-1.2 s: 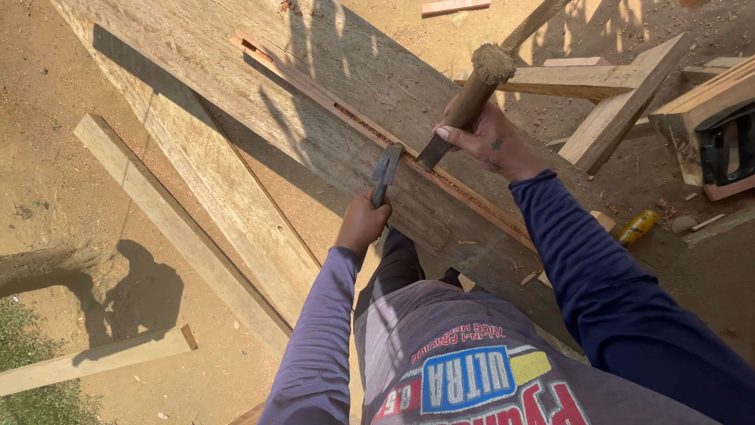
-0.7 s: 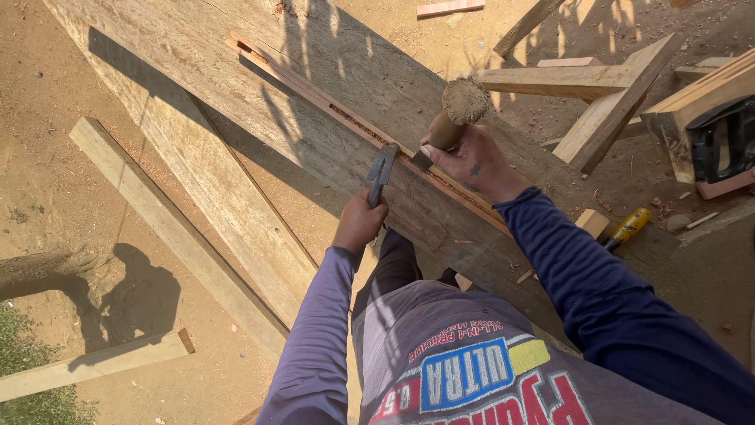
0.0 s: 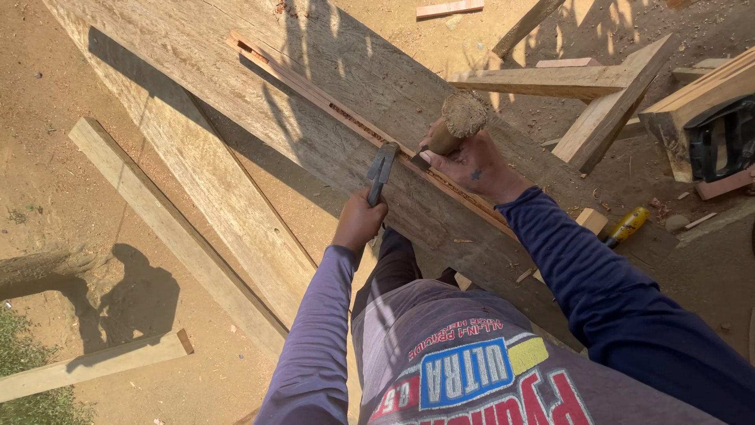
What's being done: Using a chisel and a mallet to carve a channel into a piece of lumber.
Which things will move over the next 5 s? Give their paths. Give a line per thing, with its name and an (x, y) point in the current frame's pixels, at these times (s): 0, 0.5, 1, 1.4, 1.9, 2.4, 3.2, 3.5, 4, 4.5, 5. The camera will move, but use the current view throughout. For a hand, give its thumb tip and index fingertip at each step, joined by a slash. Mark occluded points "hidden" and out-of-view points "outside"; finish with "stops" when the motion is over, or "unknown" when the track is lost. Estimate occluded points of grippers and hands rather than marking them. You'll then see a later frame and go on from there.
steel claw hammer: (379, 181) (377, 180) (377, 178) (377, 176) (379, 175) (373, 164) (401, 152) (395, 162) (400, 161) (396, 161) (388, 161)
wooden-handled chisel: (447, 135) (437, 139) (435, 143) (432, 148) (434, 145) (429, 145) (426, 149) (420, 153) (425, 153) (423, 156) (419, 160)
left hand: (383, 204)/(380, 209) (382, 203)/(381, 208) (382, 202)/(380, 207) (382, 200)/(380, 205) (382, 200)/(380, 204) (375, 197)/(368, 198) (380, 201)/(362, 182) (373, 199)/(357, 191) (380, 202)/(365, 192) (379, 197)/(363, 190) (375, 205)/(358, 197)
right hand: (426, 156)/(429, 137) (421, 165)/(421, 143) (418, 169)/(417, 147) (415, 170)/(415, 157) (416, 166)/(417, 150) (414, 167)/(413, 155) (410, 165)/(409, 146) (408, 170)/(410, 158) (409, 170)/(409, 148) (409, 171)/(412, 156) (410, 174)/(413, 166)

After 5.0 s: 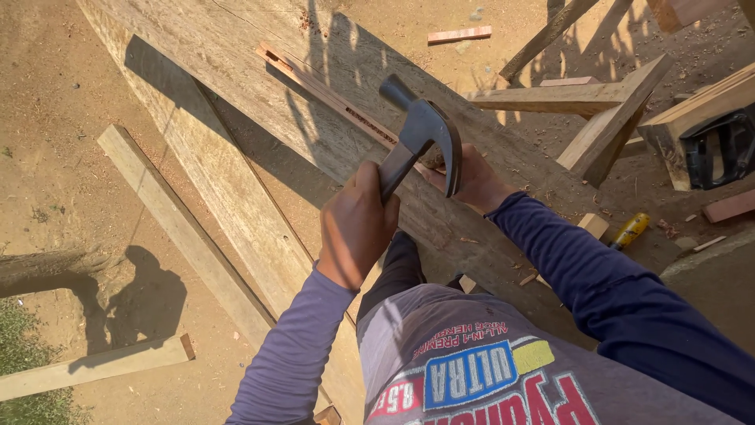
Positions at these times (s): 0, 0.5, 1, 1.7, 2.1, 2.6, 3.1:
steel claw hammer: (405, 151) (405, 151) (374, 172) stops
wooden-handled chisel: (433, 159) (434, 153) (430, 151) (681, 226) (643, 249) (529, 159) (508, 188)
left hand: (390, 193)/(375, 184) (385, 193)/(372, 186) (377, 194)/(375, 196) (377, 190)/(376, 195) (377, 194)/(378, 198) stops
right hand: (423, 172)/(427, 165) (424, 173)/(429, 165) (422, 166)/(422, 152) (647, 213)/(665, 232) (616, 252)/(634, 270) (520, 175)/(534, 159) (508, 204)/(518, 188)

